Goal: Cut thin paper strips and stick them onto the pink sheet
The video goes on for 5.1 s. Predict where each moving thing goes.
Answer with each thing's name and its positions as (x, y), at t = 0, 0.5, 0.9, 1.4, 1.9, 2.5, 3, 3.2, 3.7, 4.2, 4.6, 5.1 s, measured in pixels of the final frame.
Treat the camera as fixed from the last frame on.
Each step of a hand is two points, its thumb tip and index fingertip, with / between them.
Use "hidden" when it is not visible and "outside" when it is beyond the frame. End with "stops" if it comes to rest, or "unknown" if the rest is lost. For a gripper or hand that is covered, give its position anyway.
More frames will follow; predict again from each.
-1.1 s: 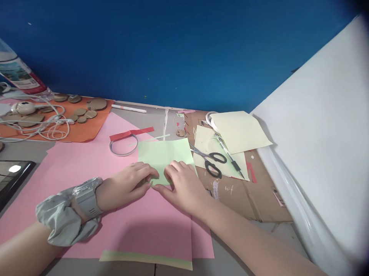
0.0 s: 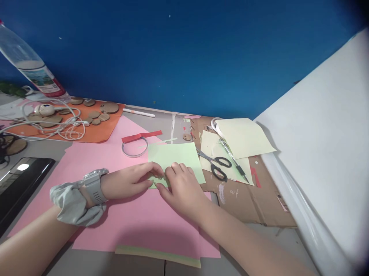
left hand: (151, 181)/(165, 175) (146, 179)/(161, 176) (143, 178)/(160, 173) (145, 176)/(162, 164) (152, 172)/(163, 165) (151, 175)/(164, 167) (157, 176)/(163, 171) (157, 174)/(164, 172) (160, 188)/(163, 172) stops
right hand: (160, 183)/(165, 180) (157, 183)/(162, 179) (154, 181)/(161, 176) (153, 179)/(160, 174) (156, 188)/(159, 180) (165, 199)/(152, 189) (168, 210)/(161, 191) (165, 208)/(160, 188) (168, 202)/(159, 188) (164, 205)/(158, 185) (165, 206)/(163, 183) (170, 207)/(170, 179)

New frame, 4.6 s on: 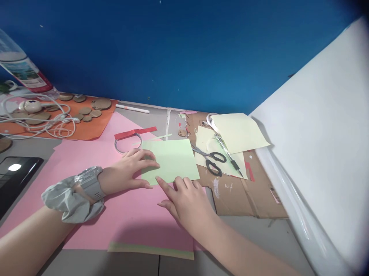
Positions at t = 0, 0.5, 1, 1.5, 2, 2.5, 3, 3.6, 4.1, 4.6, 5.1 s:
left hand: (153, 186)/(160, 168) (154, 185)/(159, 169) (153, 182)/(159, 168) (152, 182)/(157, 168) (151, 184)/(158, 166) (148, 185)/(158, 166) (149, 185)/(158, 167) (147, 185)/(157, 165) (150, 185)/(157, 164) (147, 170)/(153, 169) (153, 190)/(155, 170)
right hand: (160, 202)/(158, 179) (165, 203)/(165, 175) (169, 198)/(170, 171) (160, 215)/(163, 181) (159, 213)/(162, 179) (162, 205)/(163, 176) unknown

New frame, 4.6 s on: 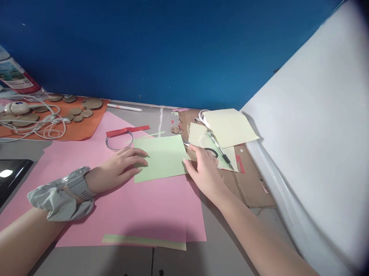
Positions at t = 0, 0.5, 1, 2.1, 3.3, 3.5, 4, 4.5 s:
light green paper sheet: (160, 157) (161, 157) (161, 158) (156, 162) (153, 164) (154, 164) (154, 162) (154, 160)
pink sheet with green strip: (149, 205) (148, 205) (148, 206) (137, 208) (131, 207) (132, 207) (132, 207) (132, 210)
left hand: (140, 168)/(146, 166) (146, 187)/(148, 167) (145, 184)/(149, 164) (140, 186)/(149, 160) (142, 182)/(151, 161) (142, 182)/(151, 162) unknown
right hand: (187, 160)/(188, 147) (156, 208)/(151, 184) (147, 210)/(147, 182) (150, 208)/(150, 182) (176, 213)/(176, 189) (178, 215)/(182, 189) (160, 216)/(166, 187) (163, 208)/(168, 179)

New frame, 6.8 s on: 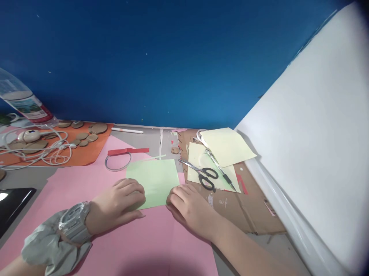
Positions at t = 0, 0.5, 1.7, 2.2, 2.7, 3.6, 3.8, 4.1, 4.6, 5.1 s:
light green paper sheet: (153, 183) (153, 179) (156, 179) (158, 178) (155, 178) (154, 176) (155, 176) (155, 175) (154, 174) (153, 188)
left hand: (142, 209)/(143, 204) (138, 204)/(148, 204) (141, 203)/(141, 196) (139, 198)/(141, 199) (140, 197)/(141, 196) (138, 199)/(145, 192) (136, 197)/(143, 192) (131, 192)/(138, 188) (126, 185)/(130, 183) (126, 195)/(136, 173)
right hand: (171, 203)/(170, 205) (179, 201)/(171, 204) unknown

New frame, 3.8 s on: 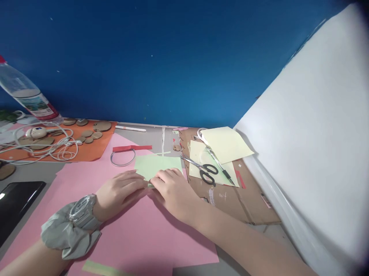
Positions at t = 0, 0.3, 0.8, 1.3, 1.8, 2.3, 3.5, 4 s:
light green paper sheet: (159, 171) (160, 170) (159, 168) (159, 180) (154, 180) (144, 164) (153, 144) (140, 145)
left hand: (142, 190)/(149, 186) (138, 185)/(144, 181) (133, 179)/(136, 177) (134, 187)/(142, 167) (138, 185)/(148, 181) (125, 176)/(134, 165) (167, 161)/(171, 180) (165, 160)/(168, 171)
right hand: (156, 189)/(155, 190) (169, 184)/(161, 189) (167, 176)/(170, 184) (176, 176)/(183, 184) (171, 177)/(177, 185) (202, 163)/(208, 171) (205, 130)/(199, 123) (214, 173)/(210, 170)

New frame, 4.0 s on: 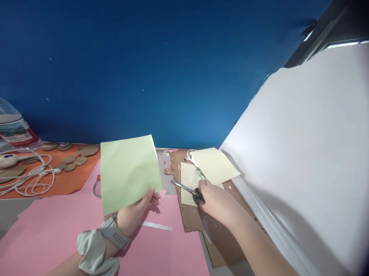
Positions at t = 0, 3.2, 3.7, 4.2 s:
light green paper sheet: (129, 172) hidden hidden (130, 183)
black-handled scissors: (194, 192) (152, 208) (152, 207) (177, 184)
right hand: (206, 199)/(202, 196) (162, 219)/(149, 228) (160, 220)/(151, 229) (167, 193)/(162, 195)

